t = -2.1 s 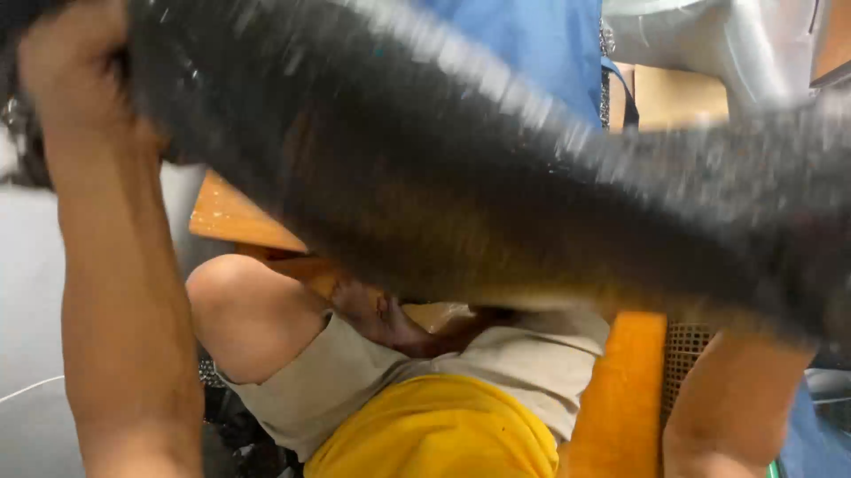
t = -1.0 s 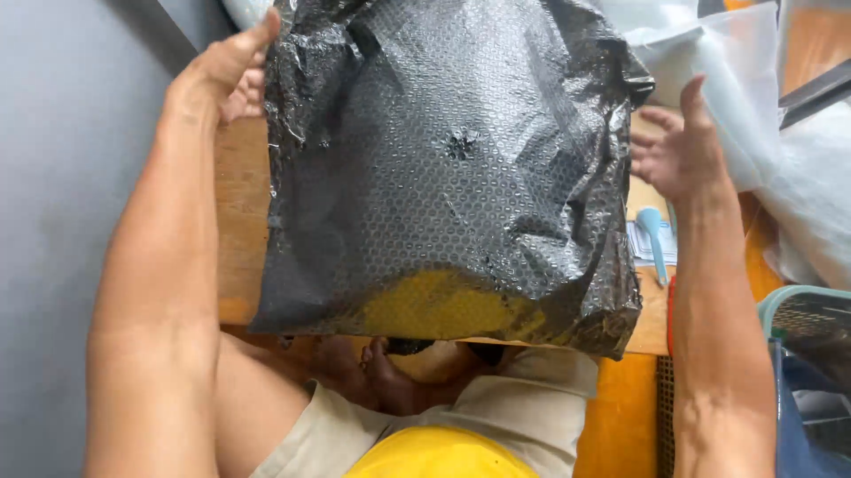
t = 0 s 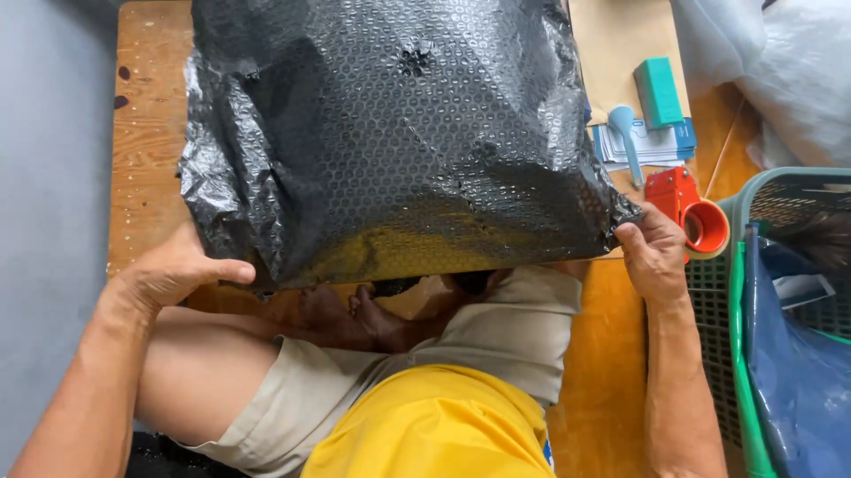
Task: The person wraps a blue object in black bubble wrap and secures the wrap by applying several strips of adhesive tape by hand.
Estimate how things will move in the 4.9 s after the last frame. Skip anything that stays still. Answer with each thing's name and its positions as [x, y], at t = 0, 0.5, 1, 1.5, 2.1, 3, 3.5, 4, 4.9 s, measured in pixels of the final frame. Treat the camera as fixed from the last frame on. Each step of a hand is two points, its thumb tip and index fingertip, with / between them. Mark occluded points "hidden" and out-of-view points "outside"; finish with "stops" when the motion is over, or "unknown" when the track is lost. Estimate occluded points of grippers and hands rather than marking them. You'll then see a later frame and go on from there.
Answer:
black bubble wrap: [396, 133] [414, 132] [408, 128] [399, 103] [412, 85] [421, 89] [411, 115] outside [354, 131]
left hand: [243, 272]/[254, 217] [262, 273]/[255, 231] [236, 223]/[232, 209] [168, 128]/[202, 133] [198, 8]/[210, 25] outside outside outside [170, 283]/[229, 262]
right hand: [621, 227]/[621, 214] [617, 253]/[622, 225] [613, 192]/[613, 172] [626, 64]/[603, 80] outside/[592, 11] outside outside outside [581, 273]/[568, 220]

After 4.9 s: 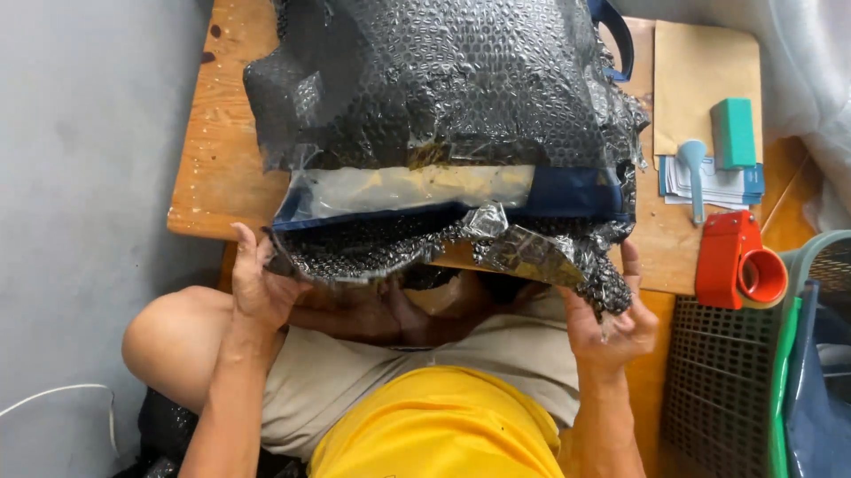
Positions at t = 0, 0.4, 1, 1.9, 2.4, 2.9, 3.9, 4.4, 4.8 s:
black bubble wrap: [445, 113] [447, 130] [443, 142] [426, 77] [416, 64] [437, 80] [437, 118] [445, 114] [468, 113]
blue bag with strap handle: [492, 190] [609, 45] stops
left hand: [236, 225]/[290, 218] [331, 260]/[311, 245] [327, 286]/[293, 243] [282, 167]/[267, 142] [267, 133]/[240, 104] [400, 155]/[380, 131] [435, 234]/[414, 208] [456, 254]/[424, 253] [427, 251]/[436, 256]
right hand: [641, 296]/[632, 243] [567, 267]/[589, 248] [494, 305]/[487, 304] [470, 111]/[471, 110] [468, 118]/[468, 116] [471, 126]/[473, 125] [476, 138]/[481, 128] [476, 145]/[486, 135] [484, 139]/[492, 130]

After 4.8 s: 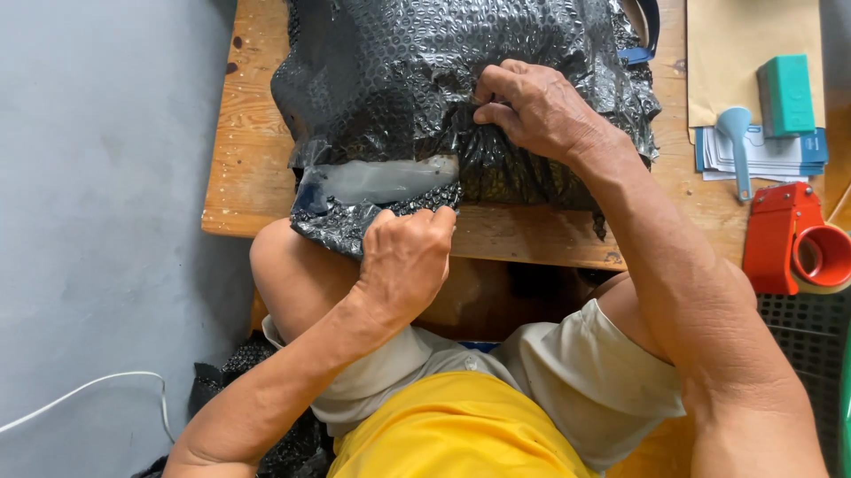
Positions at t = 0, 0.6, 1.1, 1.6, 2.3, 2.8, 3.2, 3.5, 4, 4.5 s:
black bubble wrap: [459, 86] [472, 71] [462, 56] [442, 55] [408, 49] [400, 55] [395, 58] [411, 56] [432, 66] [446, 78]
left hand: [427, 229]/[435, 234] [425, 161]/[428, 159] [423, 138]/[404, 111] [299, 325]/[303, 274] [241, 89]/[244, 85] [281, 187]/[260, 166] [260, 203]/[242, 203] [290, 137]/[238, 83] [436, 104]/[436, 98] [438, 103]/[436, 93]
right hand: [481, 114]/[488, 103] [481, 112]/[489, 104] [481, 111]/[486, 103] [474, 104]/[481, 95] [475, 76]/[477, 72] [421, 124]/[471, 74] [420, 123]/[468, 71] [415, 134]/[460, 80] [480, 145]/[496, 75] [564, 205]/[596, 107]

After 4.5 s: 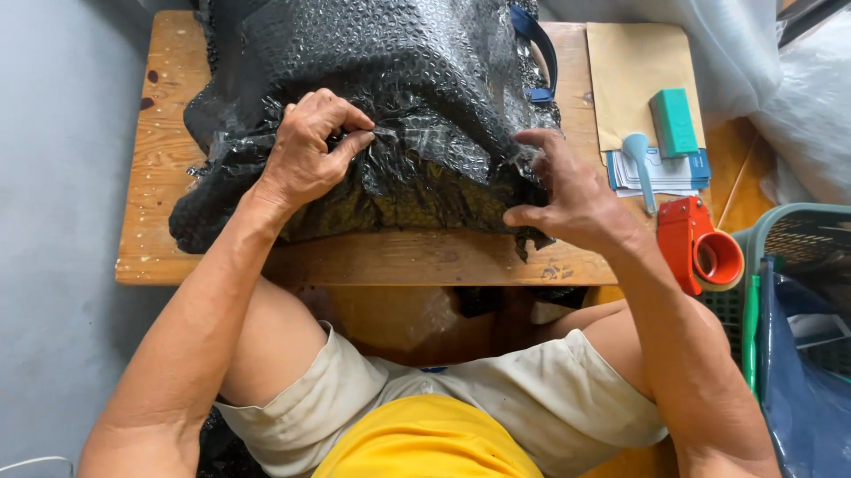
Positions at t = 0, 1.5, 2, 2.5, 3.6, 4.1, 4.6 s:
black bubble wrap: [379, 113] [396, 88] [382, 95] [385, 96] [397, 94] [404, 91] [383, 88]
left hand: [374, 136]/[371, 127] [388, 131]/[386, 126] [519, 161]/[511, 140] [511, 125]/[514, 120] [504, 120]/[504, 102] [501, 115]/[502, 95] [506, 116]/[497, 101]
right hand: [503, 227]/[522, 134] [524, 155]/[564, 130] [538, 115]/[541, 119] [551, 108]/[531, 121] [562, 113]/[543, 157] [578, 111]/[595, 99] [533, 106]/[553, 122]

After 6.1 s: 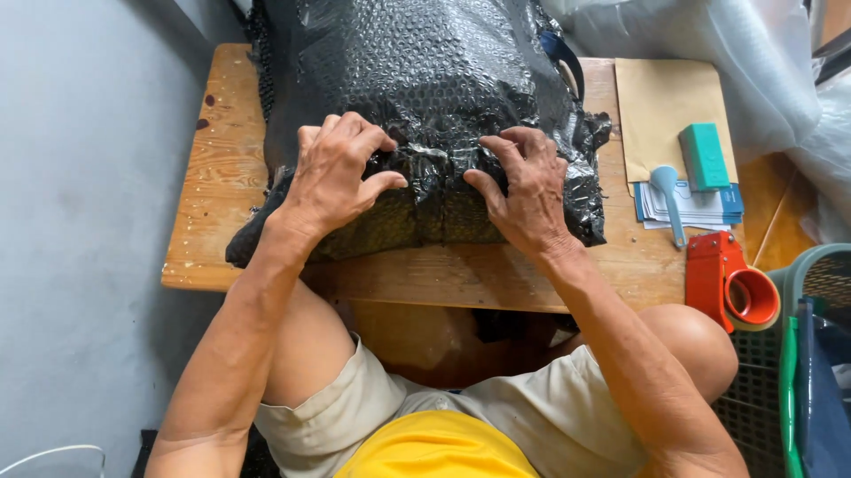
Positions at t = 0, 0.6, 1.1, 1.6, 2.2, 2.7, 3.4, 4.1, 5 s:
black bubble wrap: [425, 119] [396, 125] [383, 127] [373, 130] [376, 126] [384, 137] [431, 123] [413, 132] [408, 125]
left hand: [400, 179]/[389, 147] [389, 163]/[370, 134] [298, 176]/[282, 161] [279, 184]/[261, 166] [249, 165]/[227, 150] [382, 227]/[381, 164] [373, 228]/[361, 141] [397, 205]/[377, 117] [373, 41]/outside
right hand: [464, 171]/[483, 139] [404, 191]/[407, 162] [384, 169]/[408, 153] [379, 171]/[399, 162] [379, 159]/[380, 155] [413, 206]/[415, 167] [409, 234]/[427, 170] [410, 215]/[436, 131] [413, 213]/[440, 129]

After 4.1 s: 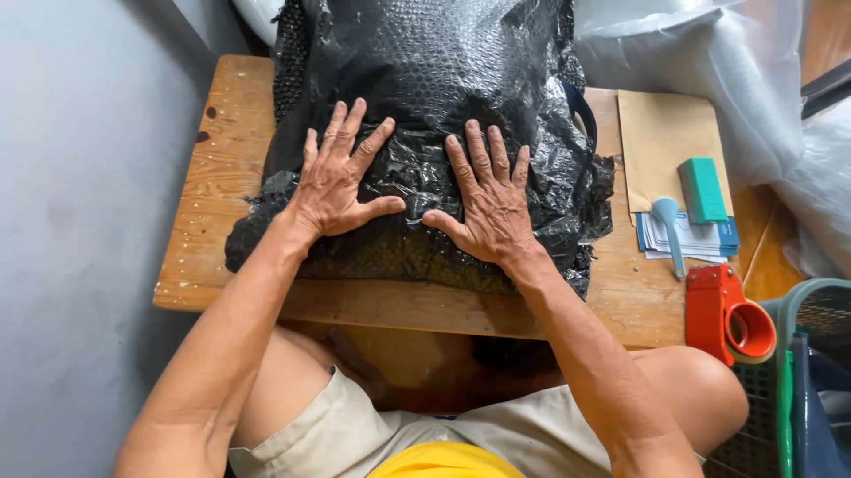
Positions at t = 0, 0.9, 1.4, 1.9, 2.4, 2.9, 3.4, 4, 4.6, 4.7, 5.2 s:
black bubble wrap: [425, 139] [419, 133] [431, 120] [444, 128] [446, 142] [432, 156] [441, 162] stops
left hand: [406, 209]/[391, 123] [391, 51]/outside [393, 40]/outside [402, 36]/outside [441, 198]/[440, 137] [437, 194]/[437, 138] [433, 187]/[433, 134] [429, 184]/[431, 130] [430, 182]/[428, 128] [431, 183]/[431, 129] [433, 184]/[434, 132]
right hand: [419, 219]/[448, 139] [421, 218]/[451, 138] [420, 208]/[450, 128] [425, 207]/[457, 134] [437, 206]/[462, 141] [474, 176]/[501, 123] [709, 273]/[765, 282] [668, 298]/[675, 279] [578, 298]/[581, 283] [566, 311]/[582, 287] [571, 279]/[610, 250]

